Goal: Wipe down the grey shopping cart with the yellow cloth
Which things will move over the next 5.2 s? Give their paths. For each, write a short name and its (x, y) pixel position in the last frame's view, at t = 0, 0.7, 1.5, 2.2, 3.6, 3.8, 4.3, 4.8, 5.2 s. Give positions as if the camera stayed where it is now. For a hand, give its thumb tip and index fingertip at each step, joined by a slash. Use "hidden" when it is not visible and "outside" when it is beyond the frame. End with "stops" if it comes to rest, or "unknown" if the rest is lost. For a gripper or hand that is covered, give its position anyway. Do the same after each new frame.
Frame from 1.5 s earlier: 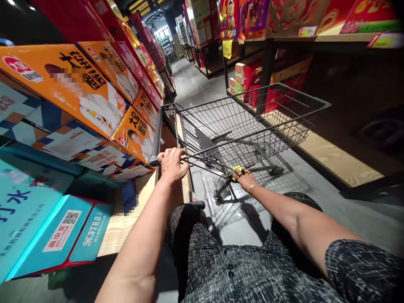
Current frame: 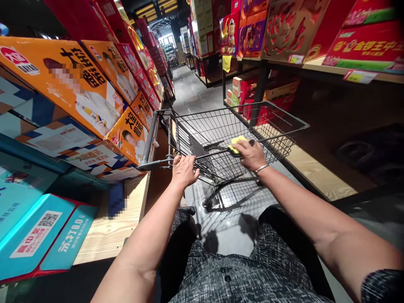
grey wire shopping cart: (225, 146) (223, 148) (216, 145) (214, 145) (213, 144) stops
yellow and black cloth: (237, 145) (201, 156) (224, 179) (231, 162) (248, 171) (252, 159) (220, 150) (284, 137) (266, 140)
left hand: (197, 168)/(196, 160) (191, 170)/(192, 165) (190, 171)/(192, 165) (189, 171)/(190, 165) (211, 171)/(209, 155) (209, 169)/(208, 156) (207, 169)/(207, 158) (209, 167)/(209, 157) (206, 161)/(203, 154)
right hand: (242, 156)/(232, 146) (203, 164)/(195, 155) (227, 186)/(220, 184) (234, 170)/(227, 169) (250, 177)/(244, 173) (258, 166)/(250, 159) (226, 162)/(217, 150) (285, 143)/(281, 137) (271, 145)/(269, 139)

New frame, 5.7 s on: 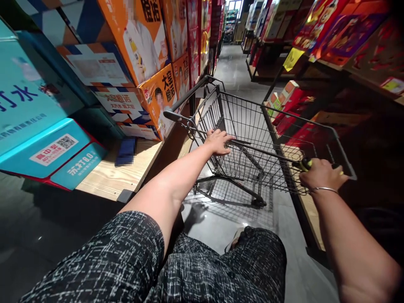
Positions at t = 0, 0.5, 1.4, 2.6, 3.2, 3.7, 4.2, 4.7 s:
yellow and black cloth: (307, 164) (268, 152) (265, 185) (274, 197) (301, 179) (300, 175) (277, 162) (336, 181)
left hand: (230, 151)/(231, 140) (242, 155)/(246, 144) (243, 157)/(250, 151) (243, 159)/(249, 152) (243, 161)/(249, 155) (241, 157)/(248, 151) (242, 154)/(248, 149) (240, 148)/(246, 143)
right hand: (305, 171)/(304, 162) (267, 160)/(266, 151) (264, 196)/(261, 185) (280, 207)/(271, 198) (299, 191)/(302, 177) (310, 188)/(307, 170) (288, 168)/(282, 159) (347, 192)/(337, 178)

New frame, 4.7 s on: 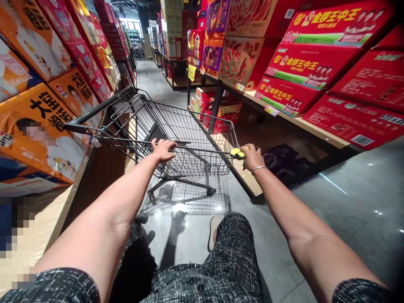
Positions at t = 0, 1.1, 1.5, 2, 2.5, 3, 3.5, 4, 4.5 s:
grey wire shopping cart: (172, 140) (177, 144) (175, 143) (174, 142) (170, 143) (167, 145) (165, 148) (166, 148) (168, 145)
yellow and black cloth: (237, 153) (216, 186) (202, 170) (209, 172) (223, 178) (216, 178) (227, 165) (200, 196) (193, 206)
left hand: (173, 155)/(177, 148) (199, 169)/(203, 159) (199, 162)/(200, 161) (194, 158)/(191, 160) (184, 162)/(180, 162) (199, 182)/(196, 180) (190, 184)/(187, 182) (189, 180)/(186, 179) (182, 174)/(180, 173)
right hand: (244, 158)/(237, 151) (219, 190)/(213, 186) (203, 177)/(197, 173) (211, 178)/(203, 172) (227, 183)/(218, 177) (222, 186)/(213, 179) (228, 172)/(223, 163) (201, 201)/(194, 197) (195, 212)/(187, 206)

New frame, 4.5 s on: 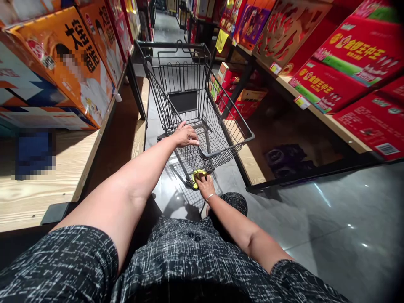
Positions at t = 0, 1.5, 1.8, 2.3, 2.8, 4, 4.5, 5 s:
grey wire shopping cart: (191, 112) (192, 108) (189, 108) (187, 109) (184, 107) (188, 109) stops
yellow and black cloth: (199, 177) (187, 140) (209, 138) (199, 142) (199, 136) (183, 162) (199, 150) (194, 166)
left hand: (199, 144)/(197, 143) (181, 147)/(184, 143) (176, 145)/(175, 144) (172, 141)/(172, 143) (171, 139)/(171, 143) (176, 142)/(180, 140) (175, 142)/(177, 140) (173, 143)/(173, 141)
right hand: (200, 182)/(194, 176) (190, 152)/(182, 138) (216, 146)/(206, 138) (202, 146)/(198, 140) (198, 139)/(194, 130) (183, 165)/(179, 166) (196, 154)/(192, 151) (196, 168)/(191, 167)

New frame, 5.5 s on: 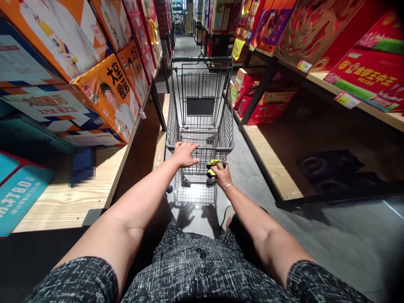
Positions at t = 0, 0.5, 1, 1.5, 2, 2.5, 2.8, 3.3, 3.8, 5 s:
grey wire shopping cart: (200, 118) (196, 118) (194, 117) (193, 117) (192, 116) (191, 116) (188, 115) (187, 118) (183, 119) (214, 130)
yellow and black cloth: (214, 167) (223, 142) (214, 146) (218, 151) (206, 173) (210, 163) (207, 166) (209, 140) (206, 127) (186, 177)
left hand: (198, 159)/(198, 145) (195, 158)/(197, 146) (189, 153)/(191, 147) (204, 152)/(208, 144) (200, 153)/(207, 147) (197, 154)/(200, 149) (197, 156)/(200, 148) (201, 160)/(198, 153) (203, 156)/(199, 156) (180, 162)/(185, 162)
right hand: (216, 171)/(209, 168) (221, 153)/(215, 138) (217, 150)/(207, 147) (217, 157)/(212, 150) (211, 176)/(204, 174) (206, 165)/(207, 162) (206, 167)/(206, 163) (206, 145)/(206, 140) (207, 133)/(208, 129) (189, 179)/(182, 178)

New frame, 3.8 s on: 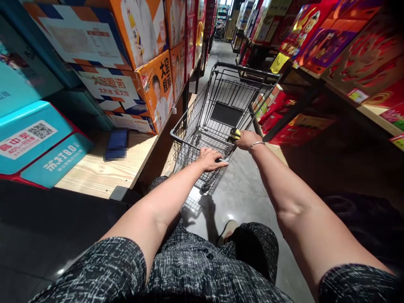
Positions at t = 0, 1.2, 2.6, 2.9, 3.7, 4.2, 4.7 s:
grey wire shopping cart: (217, 123) (247, 142) (256, 145) (256, 144) (257, 145) (259, 147) (261, 148)
yellow and black cloth: (235, 136) (202, 179) (224, 171) (223, 157) (204, 176) (230, 171) (216, 161)
left hand: (228, 164)/(222, 162) (203, 164)/(207, 164) (204, 162)/(202, 164) (203, 162)/(201, 164) (201, 162)/(200, 162) (200, 160)/(200, 160) (205, 167)/(208, 159)
right hand: (235, 142)/(236, 139) (205, 182)/(198, 179) (230, 169)/(227, 161) (227, 160)/(227, 150) (204, 179)/(200, 176) (230, 171)/(225, 164) (221, 162)/(214, 155)

